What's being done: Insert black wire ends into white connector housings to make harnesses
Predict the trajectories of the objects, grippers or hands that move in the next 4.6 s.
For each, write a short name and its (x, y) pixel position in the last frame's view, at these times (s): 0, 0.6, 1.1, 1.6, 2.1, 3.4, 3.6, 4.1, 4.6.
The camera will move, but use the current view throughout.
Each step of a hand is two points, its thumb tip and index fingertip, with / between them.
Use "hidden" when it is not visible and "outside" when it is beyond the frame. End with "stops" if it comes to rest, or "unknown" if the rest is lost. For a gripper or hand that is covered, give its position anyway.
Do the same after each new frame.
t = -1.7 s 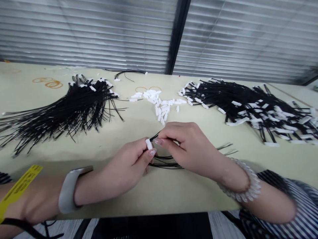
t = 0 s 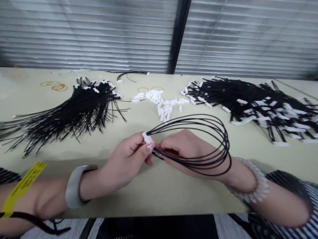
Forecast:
black wire harness with white connectors: (189, 145) (187, 142) (180, 138) (171, 132) (168, 141) (166, 151) (165, 152) (171, 136) (164, 131)
left hand: (152, 143)/(153, 152) (151, 142)/(154, 151) (151, 138)/(152, 146) (147, 133)/(149, 141) (150, 136)/(153, 146) (154, 141)/(153, 155) (154, 142)/(151, 156) (148, 132)/(150, 142) (146, 132)/(149, 140)
right hand: (159, 156)/(166, 161) (160, 154)/(165, 165) (171, 138)/(177, 147) (255, 78)/(254, 55) (172, 132)/(170, 138) (166, 140)/(167, 147) (164, 141)/(164, 148) (196, 115)/(196, 111) (173, 144)/(178, 153)

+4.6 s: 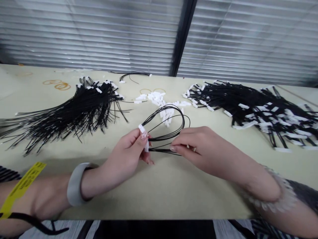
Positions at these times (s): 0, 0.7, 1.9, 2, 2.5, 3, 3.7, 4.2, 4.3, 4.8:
black wire harness with white connectors: (166, 133) (166, 132) (171, 151) (170, 151) (171, 152) (169, 133) (173, 135) (174, 136) (174, 136) (181, 145)
left hand: (149, 133)/(151, 142) (148, 133)/(151, 143) (155, 144)/(156, 158) (156, 144)/(155, 159) (156, 143)/(155, 155) (145, 129)/(147, 139) (146, 132)/(150, 141) (146, 133)/(149, 140) (146, 133)/(149, 140) (147, 137)/(150, 146)
right hand: (176, 147)/(180, 156) (188, 134)/(188, 138) (175, 142)/(174, 152) (174, 142)/(175, 152) (171, 139)/(171, 147) (193, 122)/(197, 131) (167, 159)/(152, 153) (165, 155)/(156, 153) (165, 153)/(157, 152) (173, 159)/(170, 163)

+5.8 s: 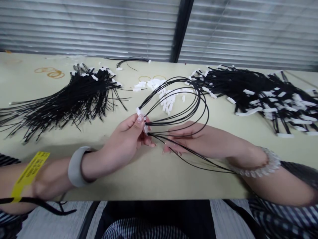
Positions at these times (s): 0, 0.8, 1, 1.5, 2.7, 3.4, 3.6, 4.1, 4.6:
black wire harness with white connectors: (175, 119) (168, 111) (172, 118) (170, 130) (170, 141) (168, 120) (166, 119) (163, 115) (168, 129)
left hand: (146, 119)/(150, 124) (142, 117)/(146, 123) (146, 118)/(150, 125) (151, 123)/(155, 134) (157, 130)/(156, 145) (146, 118)/(147, 128) (145, 118)/(146, 125) (145, 118)/(146, 125) (152, 123)/(156, 133)
right hand: (168, 144)/(165, 156) (263, 69)/(277, 35) (223, 97)/(240, 63) (182, 124)/(179, 132) (166, 132)/(167, 139) (195, 116)/(205, 125) (193, 130)/(195, 135) (314, 50)/(296, 36) (181, 120)/(178, 126)

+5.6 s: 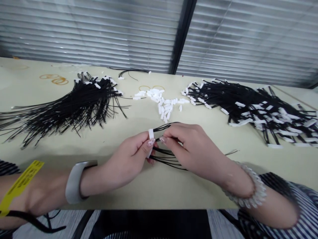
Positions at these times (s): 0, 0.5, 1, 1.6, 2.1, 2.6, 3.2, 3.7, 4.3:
black wire harness with white connectors: (165, 149) (162, 122) (160, 117) (166, 134) (167, 139) (168, 141) (165, 147) (163, 138) (161, 124)
left hand: (156, 139)/(156, 151) (138, 122)/(140, 128) (138, 122)/(140, 130) (146, 127)/(150, 137) (148, 131)/(151, 141) (150, 134)/(153, 146) (153, 137)/(155, 150) (147, 129)/(149, 140) (140, 123)/(142, 132)
right hand: (168, 138)/(168, 147) (188, 138)/(184, 140) unknown

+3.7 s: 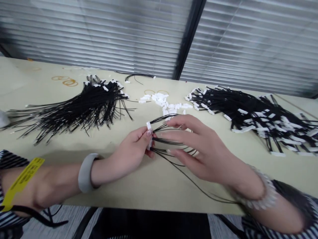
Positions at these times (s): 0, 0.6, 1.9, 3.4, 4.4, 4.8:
black wire harness with white connectors: (169, 141) (167, 127) (172, 148) (220, 105) hidden hidden
left hand: (154, 131)/(155, 142) (147, 126)/(148, 134) (159, 139)/(157, 151) (146, 98)/(145, 99) unknown
right hand: (174, 149)/(160, 144) (192, 145)/(186, 148) (171, 138)/(177, 149) (315, 99)/(288, 109) (238, 103)/(249, 88) unknown

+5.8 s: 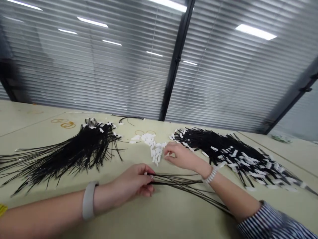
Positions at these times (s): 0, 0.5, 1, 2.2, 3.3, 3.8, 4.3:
black wire bundle with white connector: (184, 184) (178, 177) (178, 179) (167, 182) (180, 185) (182, 189) (185, 180)
white connector housing: hidden (159, 155) (155, 163) (149, 168) (146, 169) (148, 183) (148, 172)
left hand: (157, 179)/(154, 176) (155, 174)/(154, 173) (156, 173)/(152, 168) (154, 171)/(150, 178) (154, 175)/(148, 178) (152, 186)/(151, 189) (155, 181)/(150, 186)
right hand: (167, 158)/(165, 157) (160, 156)/(161, 158) (158, 161)/(154, 164) (149, 162)/(149, 168) (161, 175)/(167, 184) (164, 176)/(168, 183) (192, 129)/(187, 120)

